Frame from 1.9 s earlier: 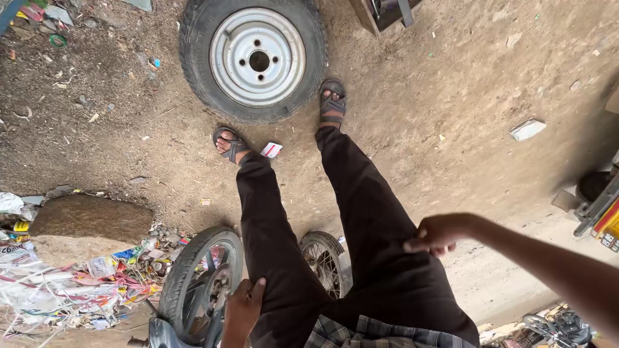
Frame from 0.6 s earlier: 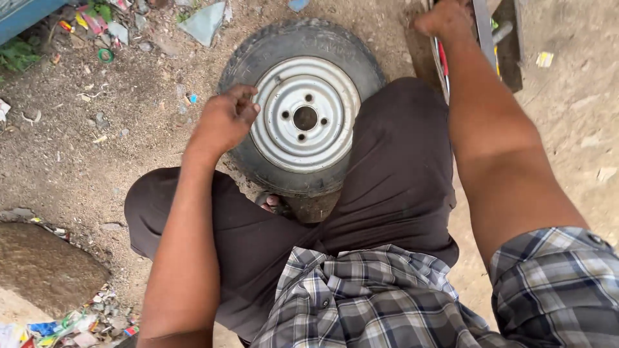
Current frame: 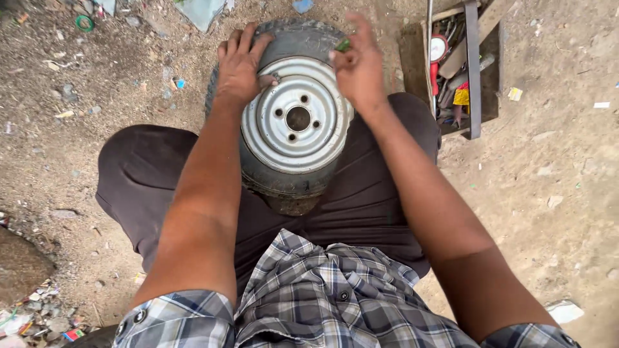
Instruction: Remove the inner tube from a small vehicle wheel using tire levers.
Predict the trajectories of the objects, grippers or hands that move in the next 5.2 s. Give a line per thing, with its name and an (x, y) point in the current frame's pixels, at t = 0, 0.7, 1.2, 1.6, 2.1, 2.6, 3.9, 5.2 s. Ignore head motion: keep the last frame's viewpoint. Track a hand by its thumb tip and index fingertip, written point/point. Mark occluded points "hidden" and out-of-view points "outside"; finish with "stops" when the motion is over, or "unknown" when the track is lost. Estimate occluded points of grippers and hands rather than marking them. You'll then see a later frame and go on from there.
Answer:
small green-handled valve tool: (341, 46) (291, 79) (289, 79) (285, 76) (285, 80) (275, 77) (289, 77) hidden
left hand: (277, 86)/(273, 35) (278, 81)/(269, 33) (276, 79)/(268, 30) (274, 78)/(266, 28) (273, 76)/(265, 26) (271, 78)/(264, 29) (276, 75)/(279, 74) (254, 86)/(254, 77)
right hand: (335, 53)/(343, 27) (293, 80)/(297, 72) (290, 80)/(295, 74) (288, 77)/(293, 72) (277, 81)/(292, 85) (279, 84)/(280, 71) (283, 84)/(292, 79) (274, 105)/(272, 92)

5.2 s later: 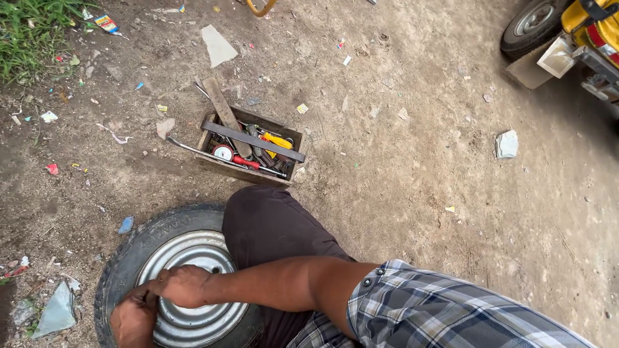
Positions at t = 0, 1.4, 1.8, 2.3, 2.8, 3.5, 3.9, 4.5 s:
small green-handled valve tool: hidden hidden hidden hidden hidden hidden (158, 271) (179, 228)
left hand: (156, 291)/(152, 284) (150, 278)/(148, 271) (150, 279)/(147, 267) (147, 279)/(149, 269) (168, 275)/(168, 268) (167, 272)/(169, 266) (167, 272)/(170, 263) (159, 265)/(162, 261)
right hand: (168, 295)/(161, 288) (154, 286)/(158, 272) (152, 286)/(156, 272) (156, 282)/(144, 271) (173, 279)/(174, 268) (171, 280)/(170, 266) (164, 278)/(165, 267) (177, 230)/(173, 228)

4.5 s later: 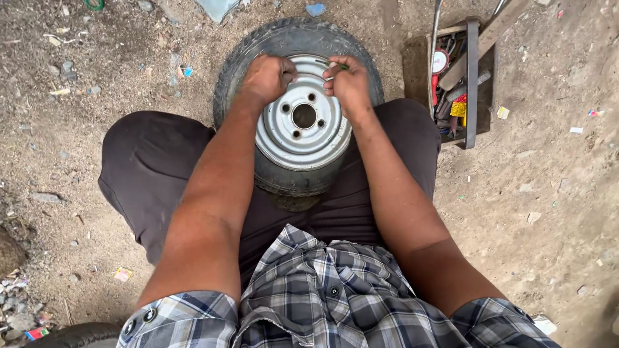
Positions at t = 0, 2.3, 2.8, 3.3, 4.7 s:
steel tire lever with dark handle: (431, 53) (431, 53) (422, 70) hidden hidden
steel tire lever with dark handle: (497, 10) hidden hidden (514, 69) outside
right hand: (332, 66)/(330, 60) (472, 68)/(468, 71) unknown

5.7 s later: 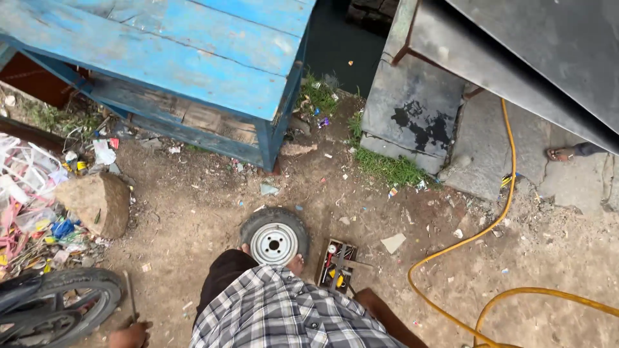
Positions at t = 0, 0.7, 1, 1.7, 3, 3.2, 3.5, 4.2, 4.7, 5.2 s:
small wheel with silver rim and tire: (275, 241) (275, 241) (275, 241) (275, 241) (262, 263) (260, 267) (274, 272) (276, 251) stops
steel tire lever with dark handle: (131, 302) (196, 271) (235, 278) (201, 288) (182, 327) (186, 323) (191, 318) (197, 300) (227, 296) (229, 257)
steel tire lever with dark handle: (352, 291) (347, 295) (311, 266) (200, 283) (188, 321) (191, 317) (196, 317) (205, 309) (231, 305) (236, 271)
left hand: (147, 319)/(142, 313) (202, 278)/(202, 273) (230, 265)/(232, 256) (206, 278)/(205, 273) (197, 316)/(199, 311) (197, 314)/(200, 309) (202, 319)/(205, 314) (208, 302)/(209, 296) (241, 299)/(242, 293) (240, 264)/(240, 257)
right hand: (349, 272)/(347, 274) (349, 299)/(347, 299) (305, 271)/(306, 269) (272, 295)/(270, 294) unknown

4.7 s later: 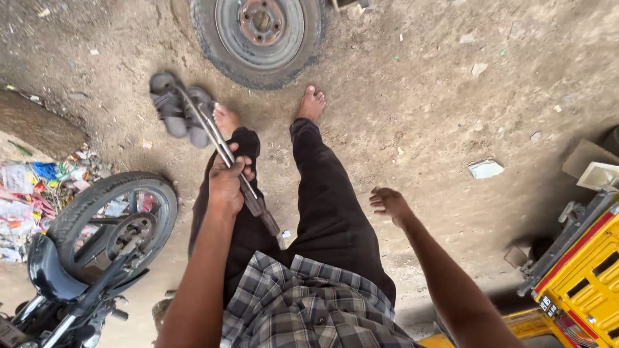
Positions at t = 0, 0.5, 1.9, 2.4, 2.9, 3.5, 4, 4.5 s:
small wheel with silver rim and tire: (259, 27) (259, 27) (259, 27) (259, 27) (274, 77) (252, 65) (268, 80) (268, 80)
steel tire lever with dark handle: (227, 159) (118, 133) (83, 128) (163, 121) (172, 138) (169, 109) (170, 111) (236, 108)
steel tire lever with dark handle: (237, 174) (160, 154) (123, 141) (175, 142) (180, 147) (177, 125) (179, 130) (253, 131)
left hand: (244, 157)/(238, 145) (152, 135)/(138, 120) (101, 119)/(93, 111) (177, 122)/(175, 114) (186, 141)/(188, 139) (181, 126)/(182, 117) (182, 120)/(182, 115) (243, 126)/(245, 121)
right hand: (379, 187)/(371, 194) (352, 249)/(380, 264) (331, 128)/(333, 133) (273, 94)/(272, 84) (274, 53)/(270, 59) (283, 95)/(276, 91) (313, 116)/(308, 116) (231, 163)/(235, 159)

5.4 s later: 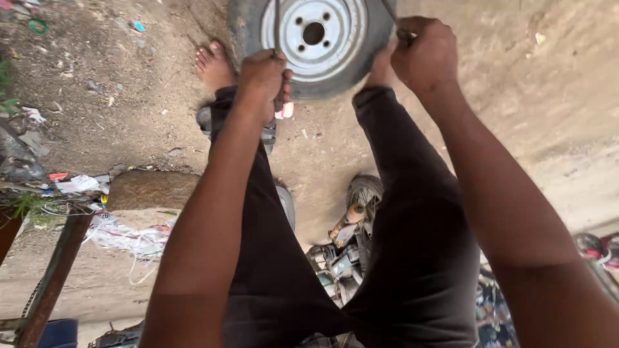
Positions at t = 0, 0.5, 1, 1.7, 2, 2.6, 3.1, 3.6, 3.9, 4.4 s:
steel tire lever with dark handle: (278, 48) (287, 17) (277, 15) outside outside (289, 34) (285, 54) (296, 49) (289, 62) (282, 40)
steel tire lever with dark handle: (399, 27) (390, 13) (393, 11) (394, 13) (394, 8) (404, 5) outside outside (368, 11) outside
left hand: (286, 59)/(292, 64) (291, 41)/(295, 42) (284, 43)/(279, 43) outside outside (309, 76)/(290, 51) (303, 94)/(286, 73) (306, 82)/(291, 63) (302, 88)/(286, 69) (301, 88)/(280, 64)
right hand: (401, 37)/(397, 27) (392, 57)/(394, 40) (400, 54)/(411, 32) (412, 45)/(415, 31) (413, 39)/(413, 26) (439, 28)/(437, 14) outside (410, 4)/(407, 10) (391, 14)/(381, 20) outside/(404, 16)

